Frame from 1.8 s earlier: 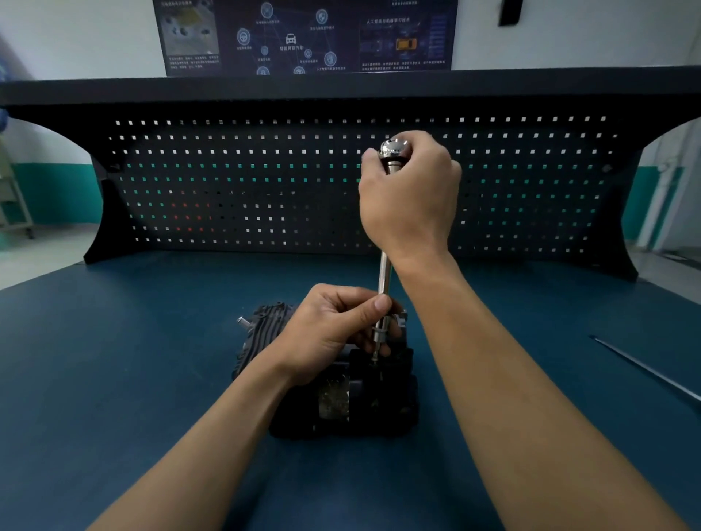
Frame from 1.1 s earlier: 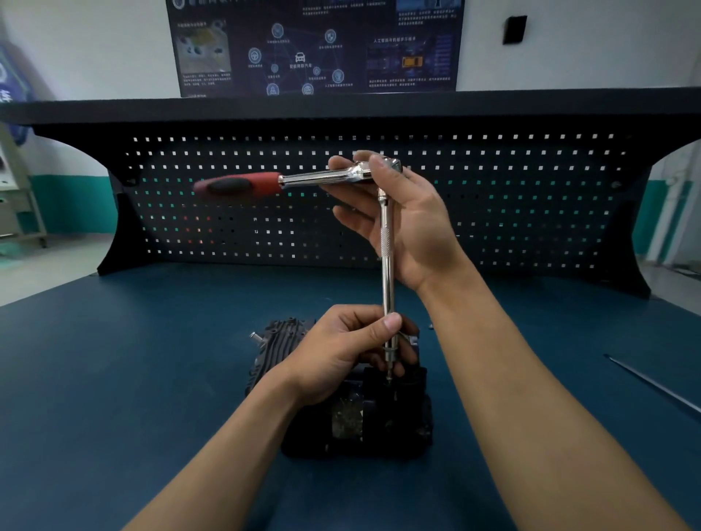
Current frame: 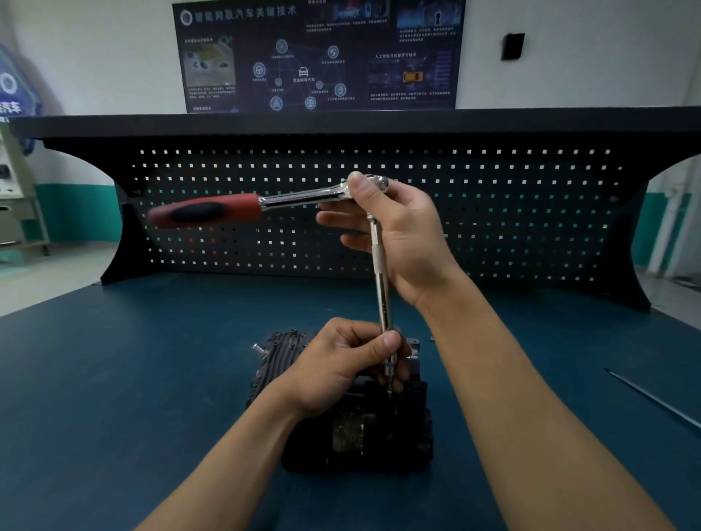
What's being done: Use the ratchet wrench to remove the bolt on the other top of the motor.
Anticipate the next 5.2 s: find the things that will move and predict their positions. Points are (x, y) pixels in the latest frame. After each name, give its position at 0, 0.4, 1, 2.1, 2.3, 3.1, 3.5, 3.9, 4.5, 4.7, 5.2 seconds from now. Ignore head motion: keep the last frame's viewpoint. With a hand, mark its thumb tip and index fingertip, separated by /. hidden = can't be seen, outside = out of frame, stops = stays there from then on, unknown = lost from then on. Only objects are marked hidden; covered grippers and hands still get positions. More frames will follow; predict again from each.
red-handled ratchet wrench with extension bar: (370, 186) (406, 188) (411, 188) (444, 191) (434, 190) (429, 193) (426, 197) (420, 193) (395, 193) (411, 189) (423, 185)
left hand: (403, 331)/(412, 358) (411, 335)/(417, 359) (412, 334)/(416, 357) (408, 329)/(426, 349) stops
right hand: (351, 177)/(342, 193) (382, 176)/(409, 183) (376, 181)/(384, 202) (454, 174)/(410, 174) (439, 171)/(405, 176) (410, 190)/(419, 216) (403, 191)/(413, 220) (391, 186)/(393, 208) (387, 172)/(376, 174) (409, 168)/(380, 164) (425, 164)/(378, 152)

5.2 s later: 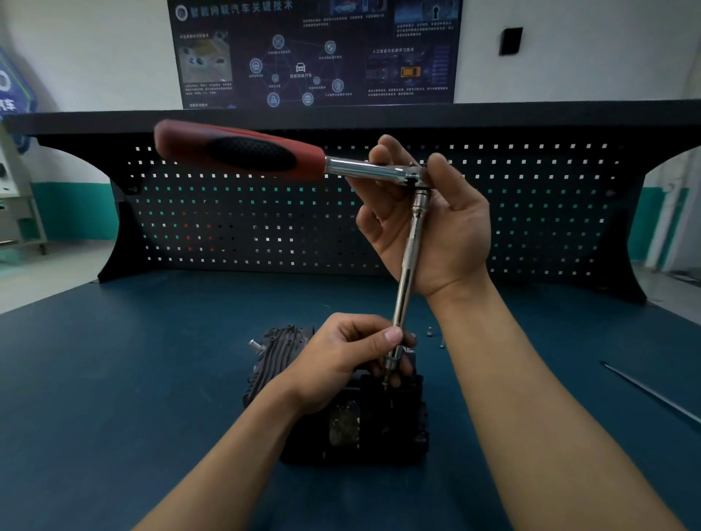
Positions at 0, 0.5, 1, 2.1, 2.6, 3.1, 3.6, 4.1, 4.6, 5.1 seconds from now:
red-handled ratchet wrench with extension bar: (417, 177) (391, 180) (391, 178) (384, 177) (421, 177) (387, 180) (398, 179) (414, 183) (401, 193) (421, 177)
right hand: (418, 156)/(372, 144) (387, 165)/(362, 162) (363, 169)/(368, 178) (380, 159)/(345, 157) (425, 160)/(376, 152) (383, 166)/(370, 173) (369, 169)/(379, 182) (384, 178)/(388, 180) (392, 178)/(389, 176) (422, 156)/(386, 135)

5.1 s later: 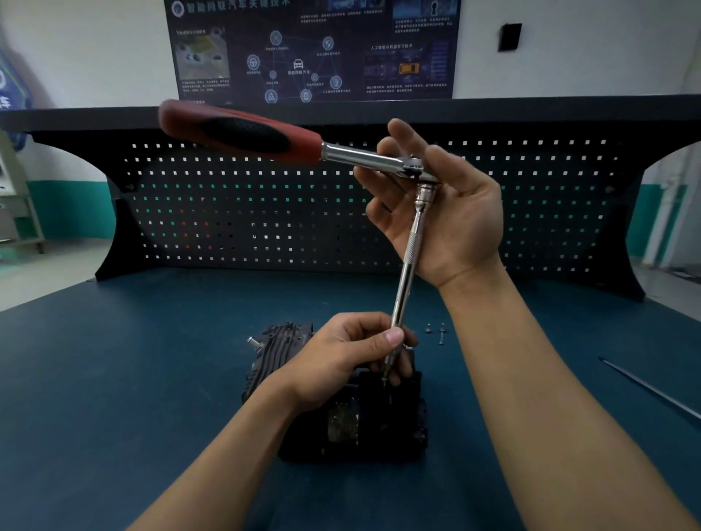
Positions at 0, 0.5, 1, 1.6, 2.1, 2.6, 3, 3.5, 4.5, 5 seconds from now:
red-handled ratchet wrench with extension bar: (419, 172) (434, 171) (397, 170) (413, 174) (394, 172) (406, 173) (401, 173) (416, 177) (413, 173) (401, 175)
right hand: (421, 150)/(384, 129) (430, 150)/(371, 125) (393, 152)/(356, 131) (385, 160)/(394, 160) (360, 161)/(363, 158) (408, 155)/(369, 149) (400, 154)/(367, 149) (386, 163)/(391, 159) (382, 162)/(392, 163) (396, 159)/(378, 156)

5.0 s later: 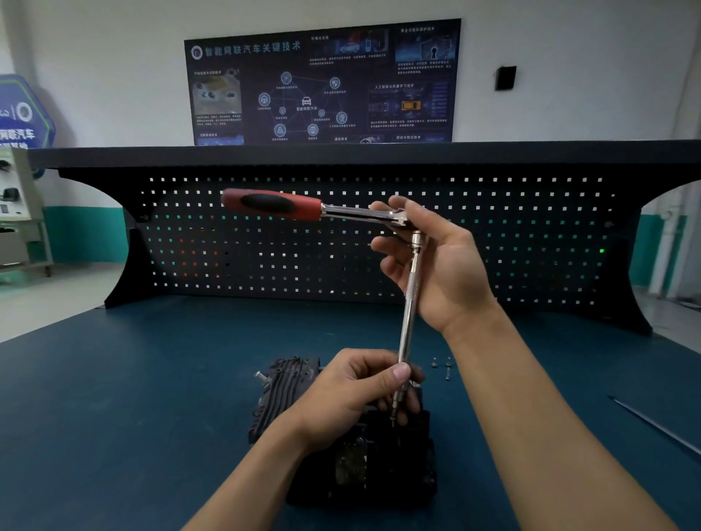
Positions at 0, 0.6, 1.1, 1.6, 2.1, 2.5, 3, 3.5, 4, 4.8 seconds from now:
red-handled ratchet wrench with extension bar: (409, 221) (420, 218) (435, 221) (416, 219) (428, 219) (419, 223) (433, 219) (407, 215) (430, 217) (410, 215)
left hand: (412, 363)/(426, 378) (412, 363)/(427, 379) (415, 363)/(425, 381) (412, 367)/(421, 384) (418, 369)/(420, 385) (410, 363)/(422, 381) (414, 365)/(427, 384) (417, 367)/(421, 391) (418, 368)/(418, 395) (406, 356)/(422, 381)
right hand: (404, 206)/(386, 202) (422, 206)/(383, 194) (440, 206)/(405, 192) (391, 204)/(392, 198) (399, 206)/(404, 202) (416, 204)/(399, 202) (434, 202)/(394, 191) (406, 203)/(391, 196) (400, 204)/(407, 204) (407, 205)/(390, 203)

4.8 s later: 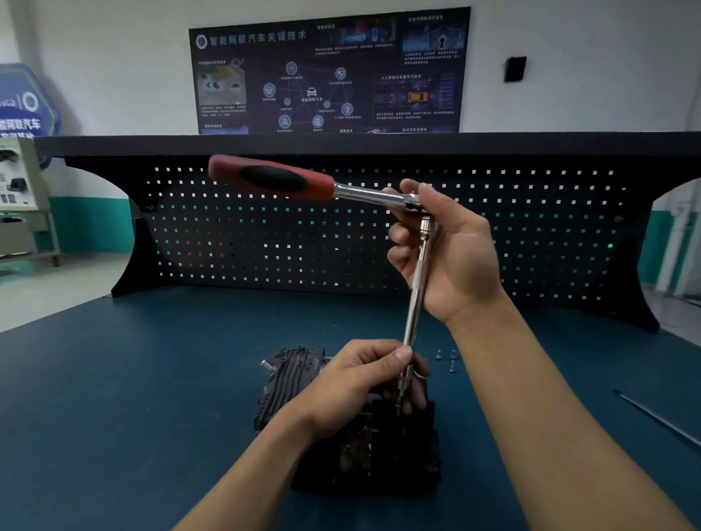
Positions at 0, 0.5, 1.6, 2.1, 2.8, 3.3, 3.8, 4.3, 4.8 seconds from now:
red-handled ratchet wrench with extension bar: (418, 204) (424, 205) (426, 203) (417, 203) (443, 206) (422, 201) (438, 201) (429, 209) (441, 210)
left hand: (412, 346)/(428, 372) (419, 356)/(424, 380) (416, 355)/(422, 375) (414, 352)/(430, 374) (419, 356)/(424, 381) (421, 360)/(421, 384) (427, 361)/(426, 383) (414, 350)/(427, 372) (414, 351)/(427, 373)
right hand: (416, 194)/(398, 192) (425, 192)/(386, 184) (389, 195)/(399, 193) (418, 196)/(381, 181) (446, 190)/(412, 182) (383, 191)/(388, 191) (412, 187)/(427, 177) (420, 196)/(415, 196) (439, 195)/(421, 194)

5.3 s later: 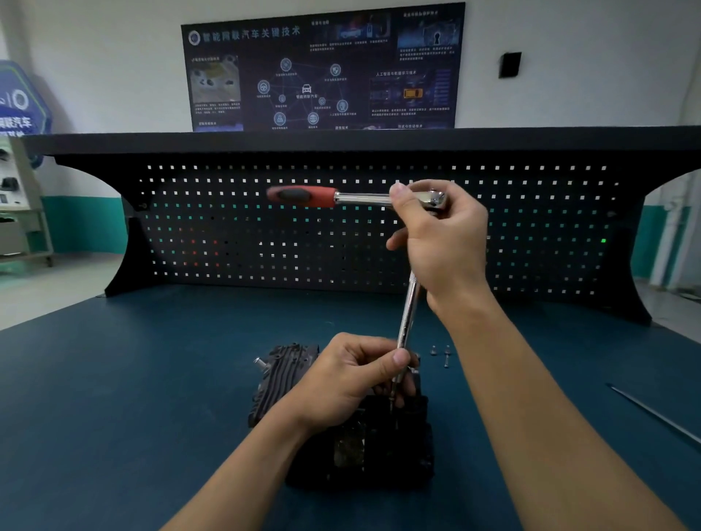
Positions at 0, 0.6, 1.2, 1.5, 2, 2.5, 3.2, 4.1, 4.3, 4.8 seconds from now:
red-handled ratchet wrench with extension bar: (429, 200) (429, 200) (410, 197) (419, 197) (418, 198) (423, 198) (402, 195) (408, 196) (416, 197) (421, 197)
left hand: (410, 351)/(420, 373) (411, 352)/(417, 369) (405, 339)/(426, 361) (408, 344)/(425, 363) (408, 347)/(417, 368) (410, 350)/(417, 368) (410, 343)/(422, 364) (407, 344)/(416, 366) (410, 345)/(415, 368) (411, 348)/(411, 370)
right hand: (398, 185)/(405, 192) (395, 187)/(404, 196) (393, 186)/(393, 190) (418, 186)/(400, 189) (391, 188)/(394, 193) (391, 186)/(412, 167) (386, 191)/(380, 184) (373, 196)/(384, 191) (380, 193)/(396, 187) (382, 196)/(397, 187)

